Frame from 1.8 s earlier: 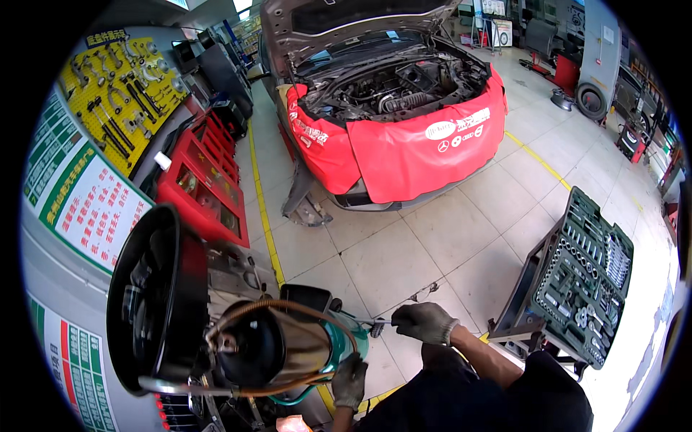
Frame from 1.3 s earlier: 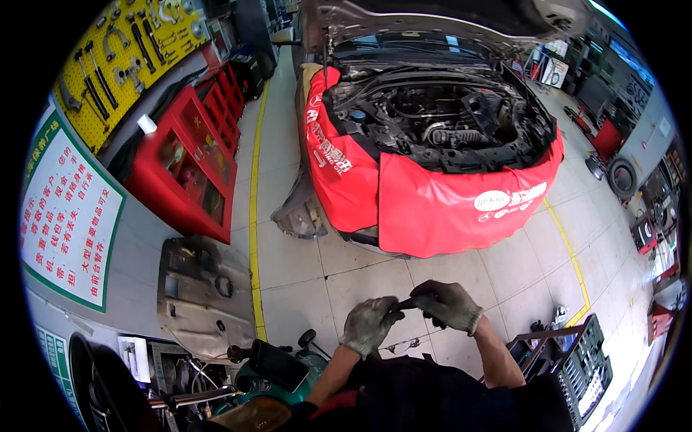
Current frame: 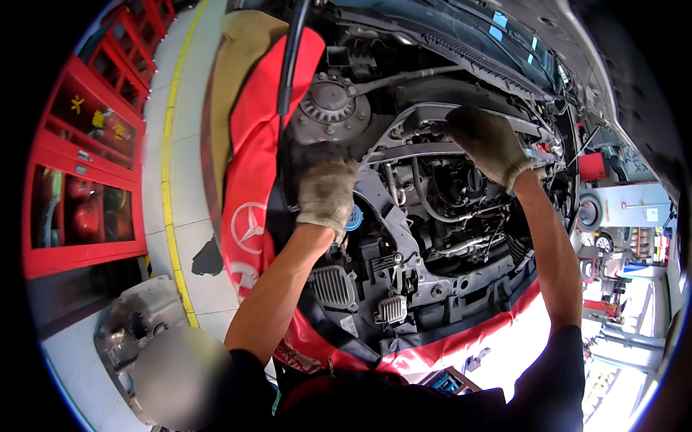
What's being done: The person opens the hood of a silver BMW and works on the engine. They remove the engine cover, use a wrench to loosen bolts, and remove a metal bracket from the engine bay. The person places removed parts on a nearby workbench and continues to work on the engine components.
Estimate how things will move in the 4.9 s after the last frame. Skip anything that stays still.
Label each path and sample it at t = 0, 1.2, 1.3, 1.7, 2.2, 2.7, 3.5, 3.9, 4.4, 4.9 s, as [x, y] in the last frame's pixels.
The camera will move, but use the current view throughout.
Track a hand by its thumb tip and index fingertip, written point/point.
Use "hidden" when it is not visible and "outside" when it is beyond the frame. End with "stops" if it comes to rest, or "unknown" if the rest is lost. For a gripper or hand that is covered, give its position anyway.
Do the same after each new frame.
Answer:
socket driver with black handle: hidden hidden hidden hidden hidden hidden [433, 112] [432, 112] [455, 111] [492, 128]
black plastic engine bay partition panel: [394, 125] [394, 125] [394, 125] [394, 125] [394, 125] [394, 125] [394, 125] [394, 125] [409, 109] [411, 110]
left hand: [346, 183]/[342, 176] [342, 185]/[350, 172] [342, 185]/[349, 173] [344, 184]/[349, 172] [349, 185]/[346, 176] [392, 127]/[408, 115] [391, 130]/[386, 117] [381, 122]/[381, 113] [390, 127]/[391, 115] [404, 121]/[396, 112]
right hand: [450, 127]/[450, 122] [431, 112]/[412, 99] [430, 113]/[420, 102] [438, 120]/[432, 114] [425, 107]/[420, 98] [443, 123]/[436, 116] [425, 110]/[421, 101] [425, 108]/[420, 98] [464, 98]/[459, 87] [518, 125]/[510, 110]

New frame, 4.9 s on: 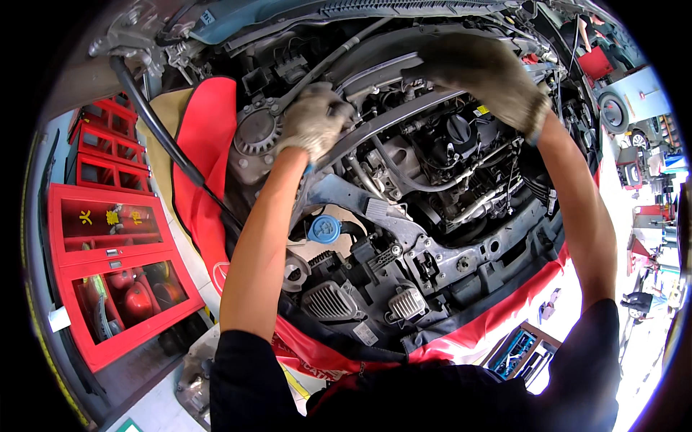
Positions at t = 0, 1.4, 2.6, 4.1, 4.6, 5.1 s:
socket driver with black handle: [414, 73] [485, 286] outside hidden outside outside
black plastic engine bay partition panel: [339, 95] [213, 340] outside outside stops
left hand: [342, 109]/[333, 103] [171, 326]/[172, 306] outside outside outside outside
right hand: [441, 52]/[427, 39] [519, 302]/[495, 288] outside outside outside outside

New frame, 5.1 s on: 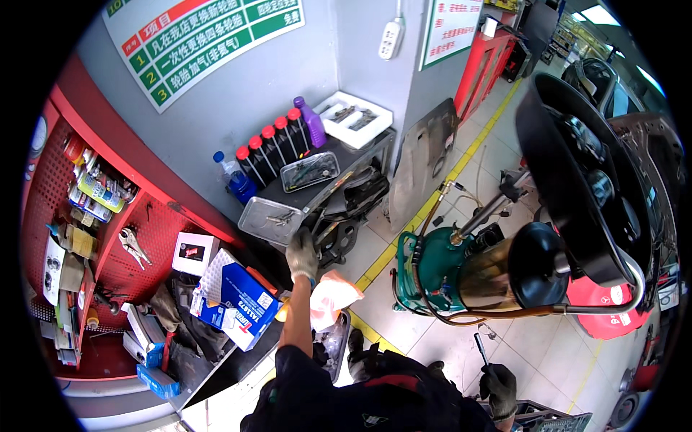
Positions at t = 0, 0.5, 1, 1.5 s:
socket driver with black handle: [482, 352] [556, 346] [608, 286] [620, 250]
left hand: [306, 234]/[306, 233] [426, 299]/[423, 298] [523, 265]/[521, 265] [615, 182]/[616, 179]
right hand: [489, 377]/[486, 371] [561, 363]/[555, 353] [610, 301]/[606, 296] [620, 256]/[617, 255]

